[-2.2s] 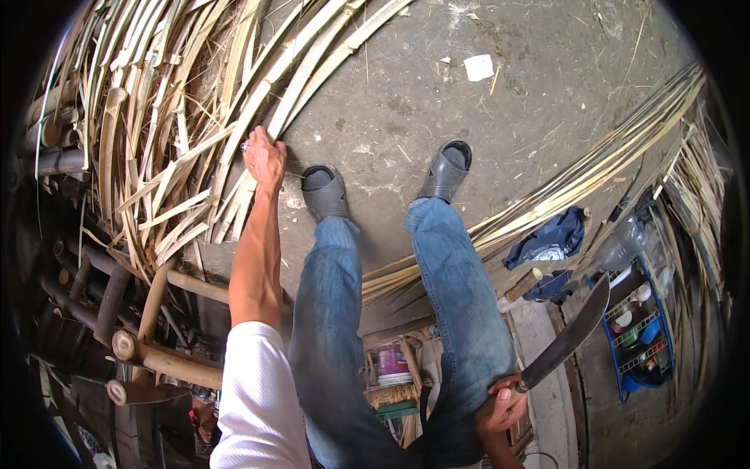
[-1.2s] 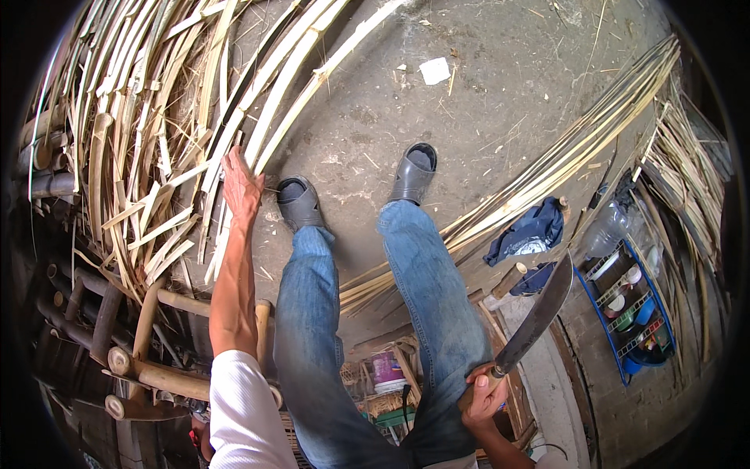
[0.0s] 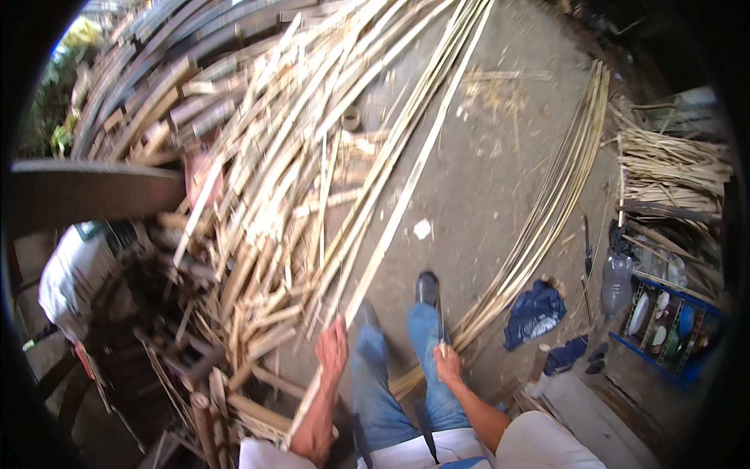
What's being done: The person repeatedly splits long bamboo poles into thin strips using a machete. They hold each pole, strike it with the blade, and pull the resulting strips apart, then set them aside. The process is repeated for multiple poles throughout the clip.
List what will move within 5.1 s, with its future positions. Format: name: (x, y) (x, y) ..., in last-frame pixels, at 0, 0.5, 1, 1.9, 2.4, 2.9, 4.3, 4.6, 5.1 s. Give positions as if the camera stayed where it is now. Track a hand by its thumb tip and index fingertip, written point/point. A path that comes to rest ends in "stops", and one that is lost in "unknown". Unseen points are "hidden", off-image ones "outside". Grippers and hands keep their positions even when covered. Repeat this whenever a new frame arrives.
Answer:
machete with wooden handle: (441, 328) (503, 264) (545, 307) hidden hidden hidden hidden hidden hidden
long dark-skinned bamboo strip: (407, 197) (493, 100) (487, 62) hidden (705, 280) (714, 294) hidden hidden (704, 328)
left hand: (342, 318)/(344, 331) (361, 377)/(359, 386) (411, 201)/(381, 222) unknown
right hand: (436, 349)/(439, 354) (495, 297)/(493, 303) (531, 311)/(525, 316) unknown

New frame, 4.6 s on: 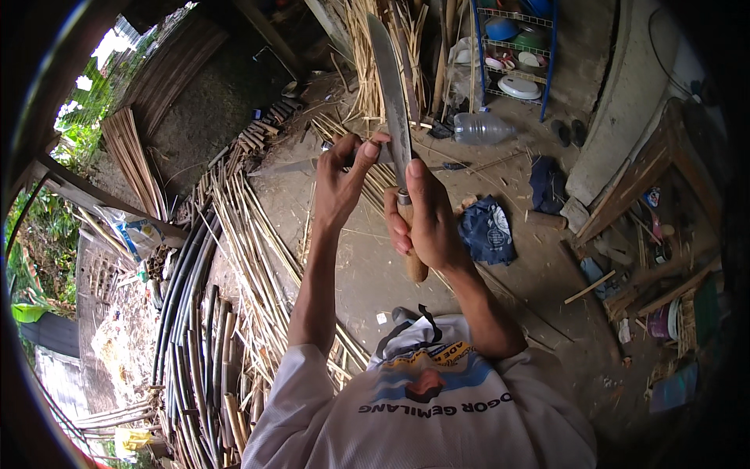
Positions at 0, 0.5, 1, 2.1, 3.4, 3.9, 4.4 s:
machete with wooden handle: (397, 127) (425, 118) (447, 125) (361, 110) (174, 231) (134, 191) (129, 169)
long dark-skinned bamboo strip: (305, 165) (333, 161) (348, 164) (296, 124) (133, 246) (124, 220) (119, 244)
left hand: (377, 143)/(362, 165) (403, 141)/(391, 160) (433, 152)/(414, 167) (391, 101)/(364, 65) (81, 171)/(78, 181) (75, 145)/(69, 153) (56, 287)/(50, 279)
right hand: (417, 160)/(397, 207) (435, 152)/(408, 151) (454, 149)/(429, 169) (349, 142)/(356, 148) (187, 235)/(199, 228) (155, 193)/(154, 180) (95, 168)/(94, 162)

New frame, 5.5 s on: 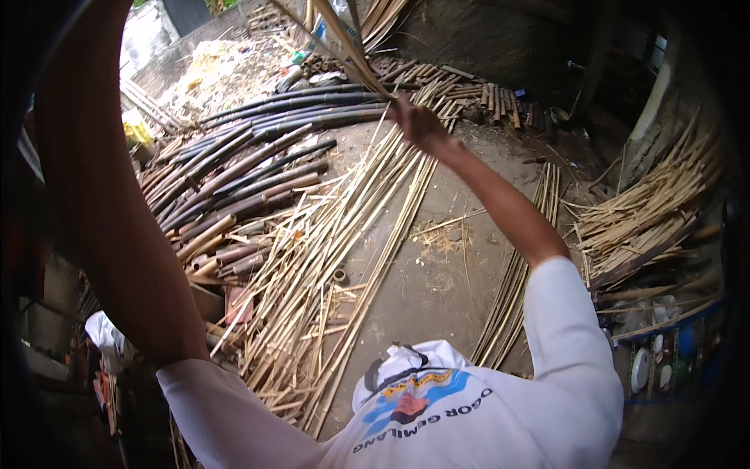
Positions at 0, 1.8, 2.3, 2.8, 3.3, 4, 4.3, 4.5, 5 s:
machete with wooden handle: (387, 100) (550, 41) (521, 44) (499, 48) (507, 8) (544, 29) (584, 54) (570, 49) (496, 22)
long dark-skinned bamboo strip: (369, 80) (486, 36) (497, 28) (499, 21) (498, 16) (522, 25) (516, 43) (507, 34) (493, 23)
left hand: (91, 72)/(87, 67) outside outside outside outside outside outside outside outside
right hand: (390, 121)/(398, 120) (543, 13)/(540, 13) (558, 15)/(560, 19) (493, 57)/(497, 64) (502, 11)/(504, 15) (539, 14)/(538, 15) (581, 51)/(580, 51) (569, 47)/(569, 48) (498, 31)/(504, 31)

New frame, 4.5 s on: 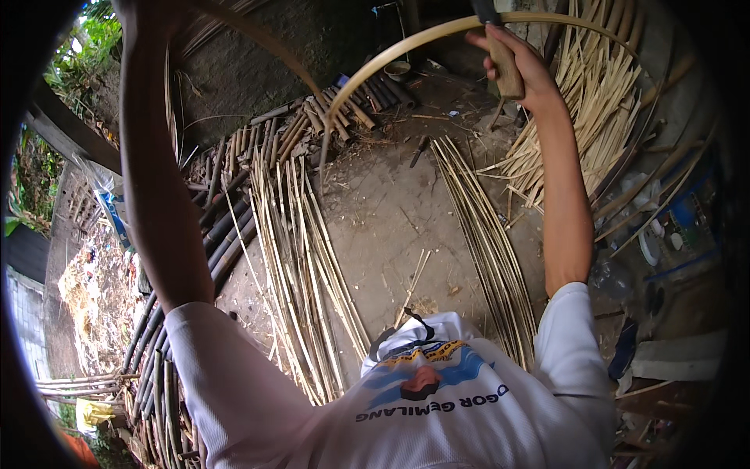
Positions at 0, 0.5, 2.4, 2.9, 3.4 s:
machete with wooden handle: (492, 29) (278, 72) (346, 209) (315, 205) (251, 243)
long dark-skinned bamboo strip: (329, 111) (273, 106) (361, 258) (325, 251) (301, 313)
right hand: (494, 29)/(481, 26) (296, 96)/(309, 77) (394, 225)/(411, 220) (341, 217)/(353, 204) (270, 270)/(258, 255)

